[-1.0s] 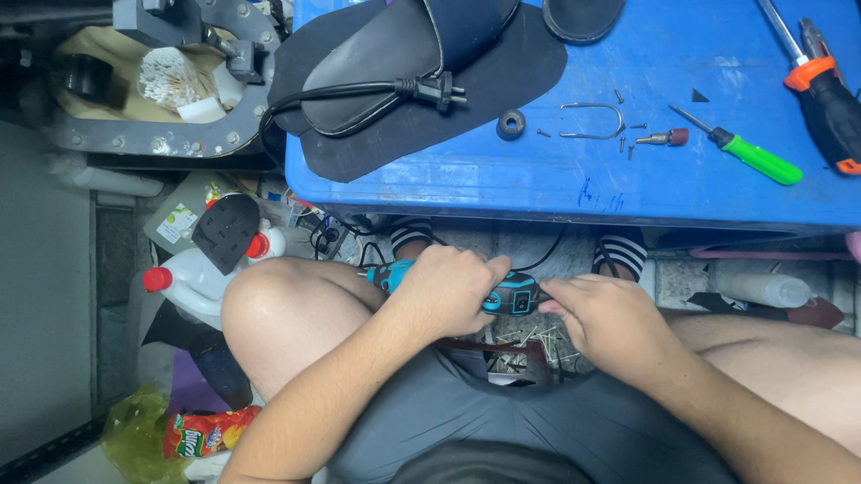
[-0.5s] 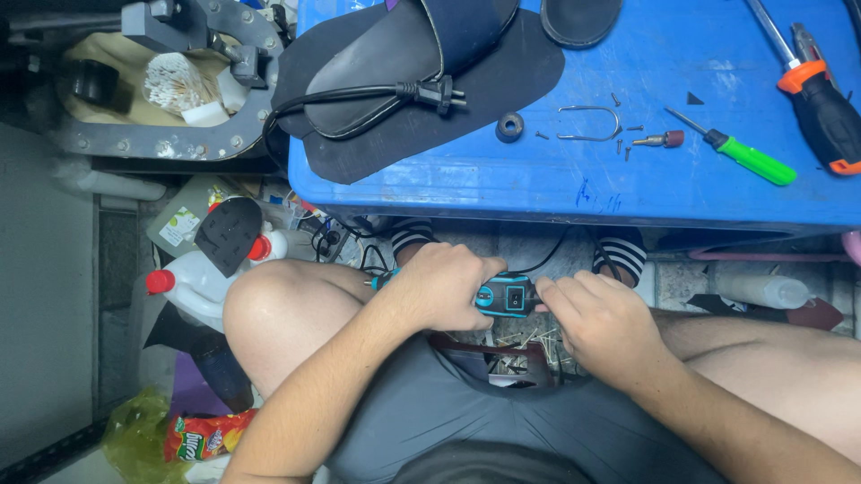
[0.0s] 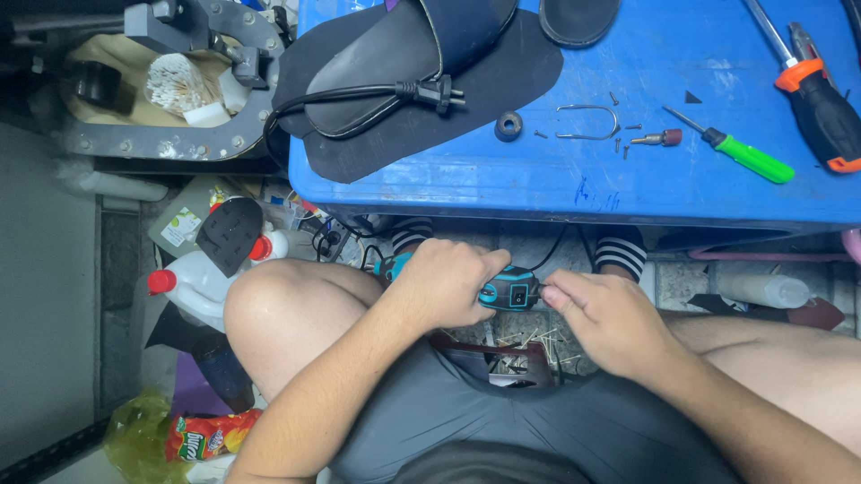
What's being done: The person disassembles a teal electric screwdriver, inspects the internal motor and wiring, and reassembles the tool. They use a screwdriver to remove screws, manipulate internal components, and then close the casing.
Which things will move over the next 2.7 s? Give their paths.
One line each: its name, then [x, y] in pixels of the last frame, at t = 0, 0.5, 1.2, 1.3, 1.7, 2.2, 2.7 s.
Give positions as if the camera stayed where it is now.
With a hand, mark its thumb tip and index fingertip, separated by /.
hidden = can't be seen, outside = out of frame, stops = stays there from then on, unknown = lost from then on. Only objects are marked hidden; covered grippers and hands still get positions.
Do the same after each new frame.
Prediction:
teal Makita electric screwdriver with black cord: [460, 281] [463, 278] [480, 292] [485, 296] [493, 304] [515, 326] [507, 315]
left hand: [494, 301]/[493, 269] [487, 305]/[490, 264] [539, 334]/[510, 267] [540, 331]/[511, 274] [535, 333]/[509, 285] [555, 321]/[557, 321] [546, 270]/[550, 282]
right hand: [547, 296]/[552, 301] [550, 297]/[552, 280] [543, 317]/[534, 252] [543, 316]/[533, 258] [544, 326]/[532, 266] [587, 319]/[590, 256] [567, 307]/[579, 263]

